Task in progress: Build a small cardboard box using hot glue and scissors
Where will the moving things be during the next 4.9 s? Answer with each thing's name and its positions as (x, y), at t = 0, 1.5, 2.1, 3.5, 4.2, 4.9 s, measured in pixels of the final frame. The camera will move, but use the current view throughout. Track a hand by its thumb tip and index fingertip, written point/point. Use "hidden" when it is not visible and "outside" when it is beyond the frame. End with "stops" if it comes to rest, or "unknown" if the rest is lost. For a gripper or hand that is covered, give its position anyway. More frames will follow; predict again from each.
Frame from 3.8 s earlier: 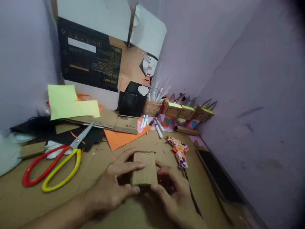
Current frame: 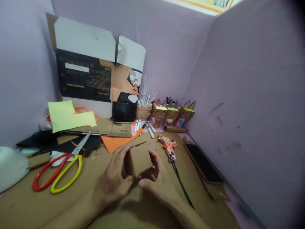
small cardboard box: (139, 161) (146, 176) (147, 170) (144, 165) stops
left hand: (130, 170)/(130, 146) (137, 177)/(145, 163) (137, 176)/(144, 168) (133, 173)/(132, 174) (134, 172)/(134, 176) (135, 172)/(135, 177)
right hand: (138, 184)/(145, 150) (158, 178)/(139, 158) (158, 182)/(149, 164) (142, 190)/(144, 163) (149, 170)/(143, 164) (143, 184)/(144, 166)

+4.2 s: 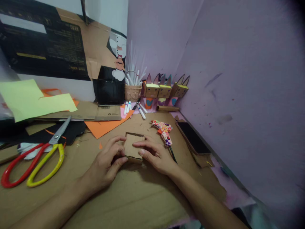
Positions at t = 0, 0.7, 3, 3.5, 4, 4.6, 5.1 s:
small cardboard box: (134, 148) (135, 147) (140, 138) (139, 142) (139, 142) (138, 143) (131, 149)
red and yellow scissors: (44, 150) (44, 150) hidden (116, 160) (115, 162) (115, 165) (69, 149)
right hand: (139, 151)/(133, 146) (133, 165)/(134, 148) (152, 139)/(150, 133) (148, 146)/(147, 136) (148, 147)/(148, 137) (148, 147)/(147, 137) (135, 160)/(137, 143)

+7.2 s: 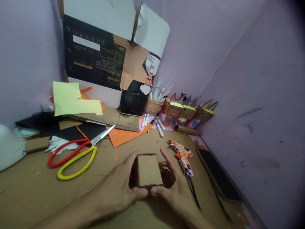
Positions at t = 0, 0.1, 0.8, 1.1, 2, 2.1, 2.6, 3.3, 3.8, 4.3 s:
small cardboard box: (148, 171) (148, 171) (150, 173) (150, 172) (149, 173) (148, 172) (149, 172) (149, 172) (148, 173) (138, 160)
left hand: (148, 191)/(148, 157) (149, 191)/(149, 157) (147, 193)/(150, 159) (147, 192)/(151, 159) (149, 181)/(148, 157) (147, 168)/(147, 156) (148, 175)/(147, 154) (143, 193)/(143, 149) (144, 188)/(146, 151) (126, 171)/(135, 142)

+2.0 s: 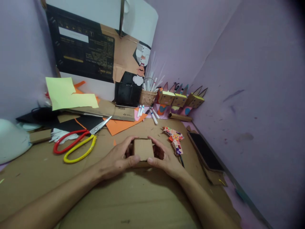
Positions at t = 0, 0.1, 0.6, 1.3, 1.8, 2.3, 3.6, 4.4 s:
small cardboard box: (143, 152) (143, 152) (143, 152) (144, 152) (143, 153) (133, 143) (134, 144) (131, 143)
floral patterned hot glue gun: (174, 138) (174, 138) (174, 138) (174, 138) (174, 138) (174, 137) (168, 151) (164, 158)
left hand: (142, 156)/(142, 140) (141, 147)/(141, 140) (142, 154)/(141, 139) (139, 169)/(138, 135) (139, 165)/(141, 136) (123, 153)/(129, 128) (119, 155)/(130, 130) (127, 142)/(127, 129)
right hand: (147, 160)/(147, 137) (147, 161)/(147, 137) (147, 161)/(147, 137) (150, 162)/(149, 137) (159, 159)/(155, 134) (173, 146)/(178, 152) (162, 164)/(161, 164) (161, 171)/(154, 163)

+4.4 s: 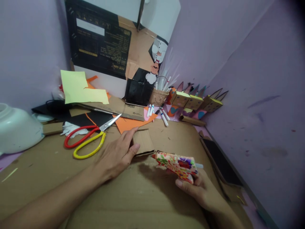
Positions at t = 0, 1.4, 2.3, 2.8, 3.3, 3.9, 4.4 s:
small cardboard box: (142, 144) (146, 155) stops
floral patterned hot glue gun: (177, 165) (172, 185) (167, 182) (170, 182) (176, 181) (183, 178) (183, 178)
left hand: (138, 143)/(138, 128) (140, 158)/(144, 137) stops
right hand: (174, 179)/(166, 169) (168, 202)/(163, 183) (166, 199)/(162, 195) (167, 199)/(165, 197) (174, 196)/(169, 186) (180, 194)/(180, 193) (180, 193)/(178, 190)

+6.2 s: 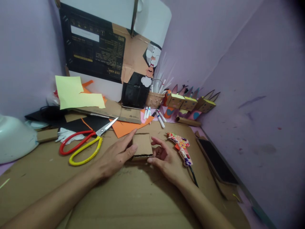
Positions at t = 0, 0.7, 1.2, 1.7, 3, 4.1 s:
left hand: (137, 146)/(136, 131) (137, 145)/(137, 132) (137, 144)/(139, 131) (137, 143)/(139, 132) (139, 159)/(143, 147) (139, 159)/(142, 146)
right hand: (147, 159)/(150, 138) (147, 164)/(150, 137) (145, 164)/(152, 137) (147, 162)/(151, 150) (148, 159)/(150, 152) (146, 161)/(148, 151)

